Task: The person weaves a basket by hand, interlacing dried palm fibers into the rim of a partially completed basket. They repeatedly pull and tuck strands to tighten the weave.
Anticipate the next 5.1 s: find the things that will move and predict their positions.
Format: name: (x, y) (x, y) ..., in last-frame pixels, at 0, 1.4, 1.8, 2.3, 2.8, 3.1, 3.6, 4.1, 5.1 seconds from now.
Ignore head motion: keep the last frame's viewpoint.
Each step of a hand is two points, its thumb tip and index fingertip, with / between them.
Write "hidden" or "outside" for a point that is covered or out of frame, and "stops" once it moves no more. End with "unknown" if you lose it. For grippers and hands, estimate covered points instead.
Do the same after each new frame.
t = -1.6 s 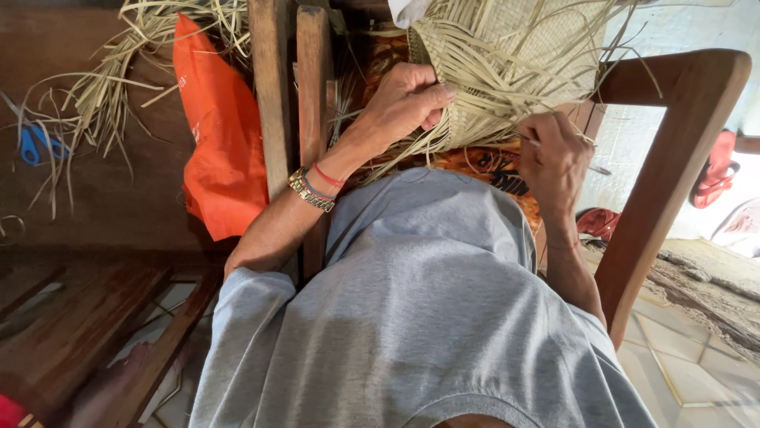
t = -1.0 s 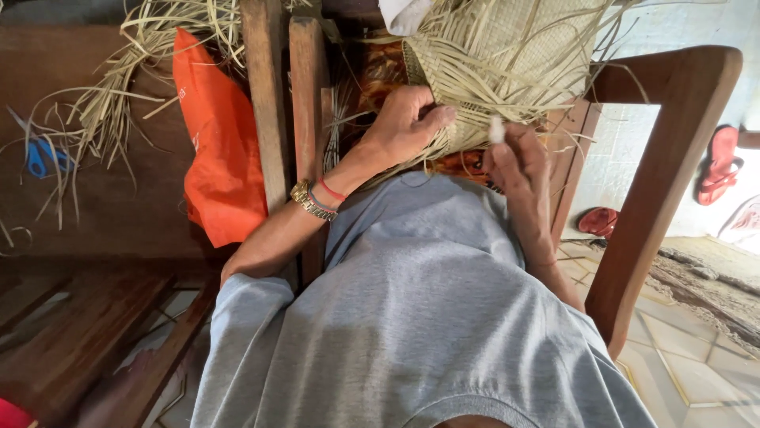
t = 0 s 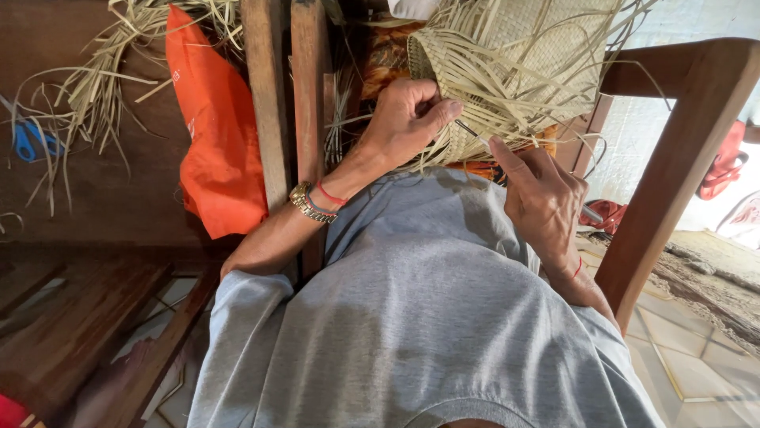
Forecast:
partly woven palm basket: (501, 67) (502, 66) (514, 64) stops
thin metal weaving tool: (522, 166) (510, 143) (526, 134) (523, 133) (512, 125) (505, 136) stops
left hand: (458, 99)/(438, 125) (451, 91)/(428, 111) (438, 118)/(437, 125) (428, 109)/(426, 129) (466, 226)/(469, 220) (473, 159)/(480, 143) (484, 178)/(492, 188) (456, 211)/(443, 210) (453, 104)/(449, 104)
right hand: (521, 162)/(492, 140) (497, 125)/(480, 122) (501, 114)/(496, 107) (494, 111)/(490, 104) (493, 105)/(486, 102) (512, 140)/(512, 130) (556, 147)/(545, 156) (633, 114)/(616, 124) (410, 220)/(413, 232)

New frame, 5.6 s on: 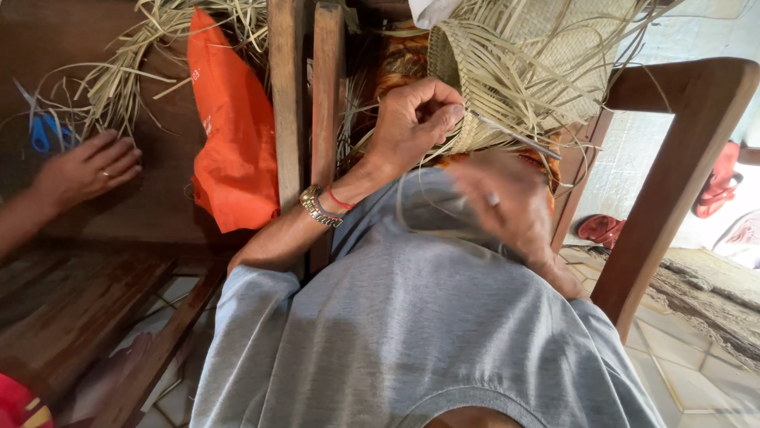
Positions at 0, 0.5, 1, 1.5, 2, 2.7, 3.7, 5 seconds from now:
thin metal weaving tool: (514, 134) (513, 136) (518, 145) (523, 147) (524, 149) (525, 155) (528, 168) (551, 166)
left hand: (461, 110)/(460, 115) (452, 105)/(450, 112) (458, 109)/(454, 115) (472, 113)/(465, 117) (474, 115)/(468, 118) (480, 116)/(460, 100) (476, 123)/(450, 134) (484, 113)/(450, 134)
right hand: (452, 178)/(442, 177) (484, 118)/(495, 118) (505, 132)/(499, 127) (498, 129)/(494, 124) (498, 130)/(495, 126) (496, 135)/(490, 133) (504, 147)/(484, 127) (508, 134)/(514, 126)

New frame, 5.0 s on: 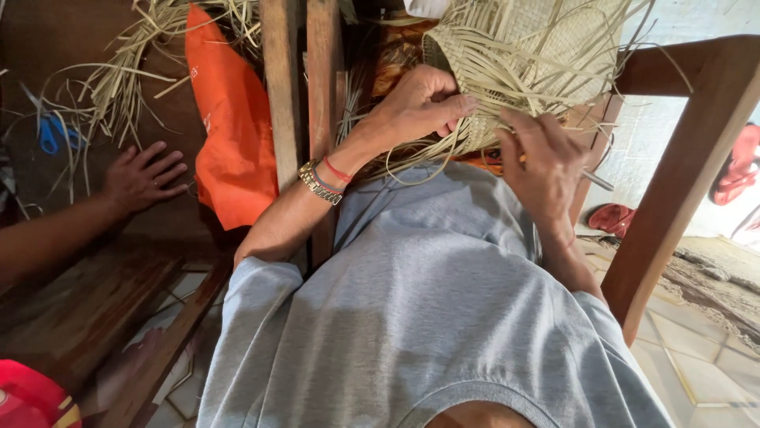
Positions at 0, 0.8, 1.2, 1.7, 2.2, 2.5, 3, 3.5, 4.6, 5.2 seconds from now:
thin metal weaving tool: (553, 155) (554, 148) (592, 167) (622, 171) (595, 176) (554, 164) (544, 164) (532, 154) (526, 139) (528, 145)
left hand: (482, 101)/(447, 124) (476, 98)/(450, 124) (472, 95)/(450, 118) (464, 89)/(436, 109) (465, 85)/(436, 100) (470, 91)/(432, 107) (467, 106)/(434, 118) (461, 102)/(434, 112) (462, 85)/(458, 93) (462, 104)/(476, 112)
right hand: (509, 121)/(515, 113) (517, 125)/(512, 120) (553, 129)/(556, 139) (597, 138)/(591, 144) (566, 139)/(557, 136) (504, 125)/(485, 108) (514, 137)/(480, 116) (502, 122)/(473, 112) (499, 112)/(491, 106) (492, 110)/(485, 110)

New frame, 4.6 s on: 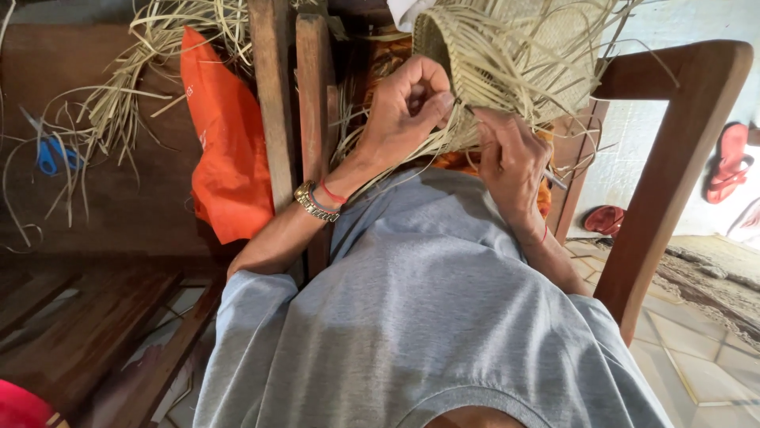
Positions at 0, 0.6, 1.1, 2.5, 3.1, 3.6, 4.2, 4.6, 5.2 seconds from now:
partly woven palm basket: (508, 67) (508, 69) (511, 68) (524, 61) (512, 62) stops
thin metal weaving tool: (513, 144) (515, 149) (513, 152) (500, 158) stops
left hand: (448, 94)/(445, 101) (448, 112)/(462, 118) (429, 106)/(450, 119) (467, 134)/(471, 137) (464, 103)/(470, 86) (444, 83)/(445, 82) (450, 84)/(449, 79) (450, 94)/(449, 92) (453, 102)/(455, 100)
right hand: (486, 119)/(478, 113) (478, 117)/(472, 117) (482, 130)/(477, 119) outside (465, 110)/(458, 126) (424, 177)/(409, 180) (471, 123)/(439, 119) (448, 115)/(437, 123) (447, 110)/(457, 132)

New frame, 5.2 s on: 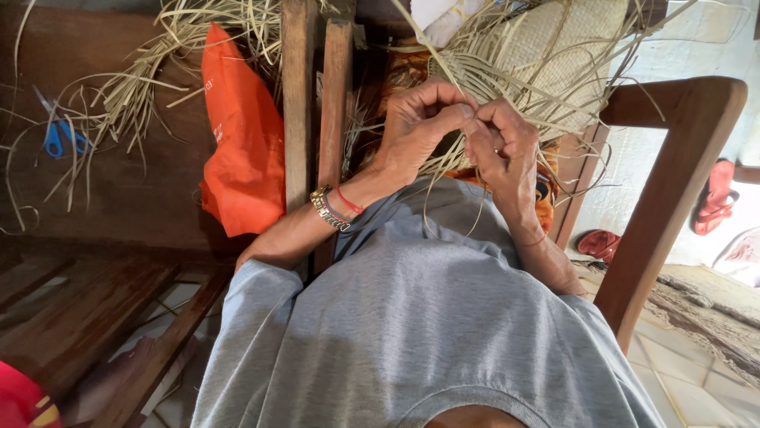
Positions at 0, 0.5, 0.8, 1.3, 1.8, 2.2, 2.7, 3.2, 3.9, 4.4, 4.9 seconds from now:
partly woven palm basket: (532, 77) (532, 77) (532, 77) (532, 77) (532, 77) (532, 77) (532, 77) (532, 77) (522, 88) (518, 84) (517, 83)
left hand: (471, 111)/(474, 109) (465, 103)/(467, 102) (476, 114)/(477, 107) (474, 115)/(471, 111) (469, 113)/(467, 107) (464, 108)/(463, 102) (450, 88)/(446, 94) (443, 77)/(442, 87) (455, 132)/(458, 132) (453, 127)/(455, 128) (450, 132)/(453, 136)
right hand: (466, 117)/(473, 140) (466, 138)/(462, 148) (475, 126)/(465, 136) (473, 130)/(464, 142) (469, 136)/(464, 150) (458, 150)/(456, 159) (423, 193)/(429, 205) (398, 243)/(402, 250) (482, 149)/(491, 144) (485, 145)/(485, 143) (492, 142)/(487, 141)

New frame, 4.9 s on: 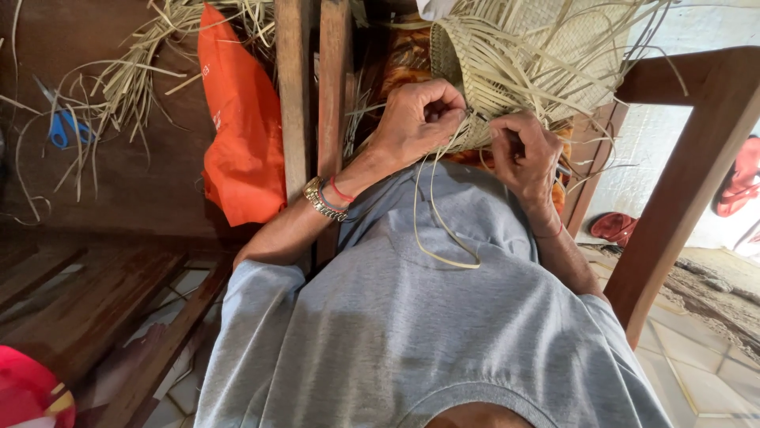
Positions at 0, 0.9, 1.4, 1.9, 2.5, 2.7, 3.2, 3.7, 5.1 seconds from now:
left hand: (456, 116)/(459, 121) (453, 109)/(458, 114) (458, 110)/(460, 114) (462, 109)/(464, 114) (464, 109)/(466, 112) (463, 110)/(465, 112) (471, 106)/(466, 110) (471, 106)/(470, 106) (466, 103)/(461, 105)
right hand: (502, 125)/(495, 125) (496, 119)/(496, 117) (495, 120)/(493, 118) (495, 122)/(495, 120) (498, 123)/(494, 122) (496, 120)/(493, 120) (496, 119)/(493, 120) (497, 118)/(495, 118) (488, 113)/(486, 116)

